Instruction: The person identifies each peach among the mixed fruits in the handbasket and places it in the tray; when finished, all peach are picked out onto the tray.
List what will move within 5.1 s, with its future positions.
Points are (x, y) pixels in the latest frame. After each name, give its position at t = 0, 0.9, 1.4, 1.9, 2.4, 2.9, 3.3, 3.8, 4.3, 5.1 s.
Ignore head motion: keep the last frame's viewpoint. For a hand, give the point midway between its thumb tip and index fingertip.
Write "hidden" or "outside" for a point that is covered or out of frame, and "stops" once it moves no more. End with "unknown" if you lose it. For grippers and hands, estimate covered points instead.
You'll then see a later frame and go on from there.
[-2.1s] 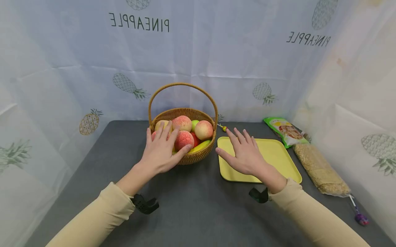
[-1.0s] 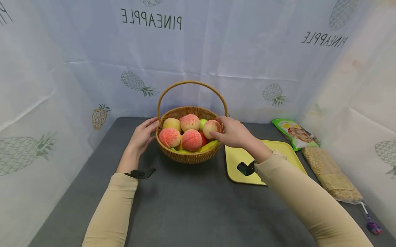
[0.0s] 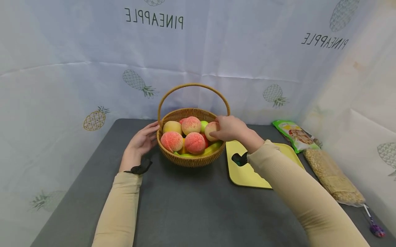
pink and cream peach: (213, 131) (209, 129) (208, 126) (216, 125) (236, 129) (243, 138) (239, 143) stops
right hand: (214, 131) (212, 130) (209, 127) (219, 124) (239, 129) (246, 138) (241, 143) (243, 140) (244, 128) (212, 128)

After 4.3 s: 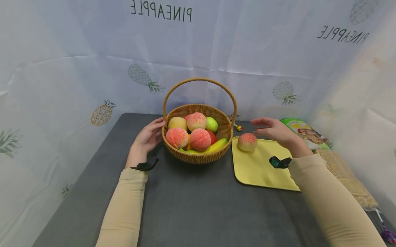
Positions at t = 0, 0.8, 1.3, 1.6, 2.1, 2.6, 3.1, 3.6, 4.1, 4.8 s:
red-pink peach: (200, 139) (200, 139) (200, 139) (200, 139) (200, 139) (203, 135) (230, 128) (261, 130) (271, 135) (274, 144)
right hand: (254, 128) (221, 129) (209, 132) (203, 137) (200, 138) (204, 134) (233, 127) (262, 128) (268, 135) (274, 144)

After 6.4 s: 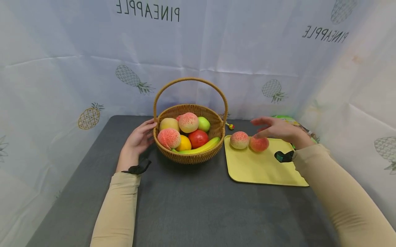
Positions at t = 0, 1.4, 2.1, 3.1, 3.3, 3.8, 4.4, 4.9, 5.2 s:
pink and cream speckled peach: (188, 122) (188, 122) (188, 122) (189, 122) (191, 121) (205, 121) (227, 124) (250, 127) (267, 128)
right hand: (255, 130) (201, 118) (189, 119) (187, 120) (189, 120) (204, 119) (228, 124) (251, 125) (269, 124)

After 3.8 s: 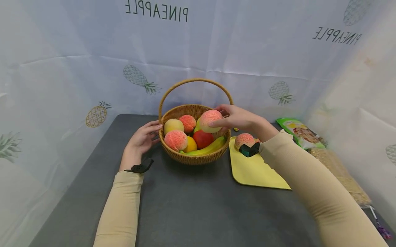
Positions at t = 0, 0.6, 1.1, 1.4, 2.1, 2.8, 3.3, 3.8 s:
pink and cream speckled peach: (211, 121) (234, 126) (258, 129) (275, 131) (293, 143) (289, 148) stops
right hand: (210, 119) (234, 125) (258, 127) (277, 126) (295, 138) (291, 146) (294, 142) (291, 131)

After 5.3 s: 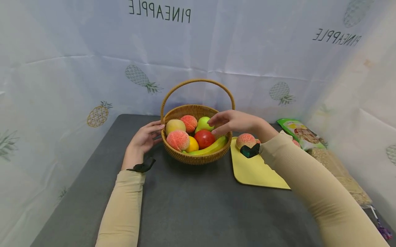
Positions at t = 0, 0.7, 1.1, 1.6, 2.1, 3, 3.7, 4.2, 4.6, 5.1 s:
red-pink peach: (178, 141) (178, 141) (178, 140) (179, 141) (195, 130) (232, 122) (251, 136) (253, 154) (251, 160) (251, 162)
right hand: (210, 129) (187, 131) (182, 138) (178, 141) (193, 131) (233, 123) (254, 137) (255, 155) (253, 161) (253, 164)

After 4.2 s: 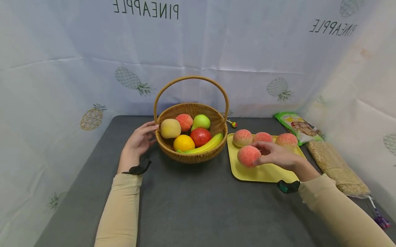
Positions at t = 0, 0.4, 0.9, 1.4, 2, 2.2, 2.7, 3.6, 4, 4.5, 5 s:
red-pink peach: (249, 156) (247, 163) (248, 165) (244, 167) stops
right hand: (252, 157) (251, 163) (250, 166) (249, 149) (220, 134) (214, 129) (195, 119) (173, 125) (170, 126) (167, 128) (172, 126)

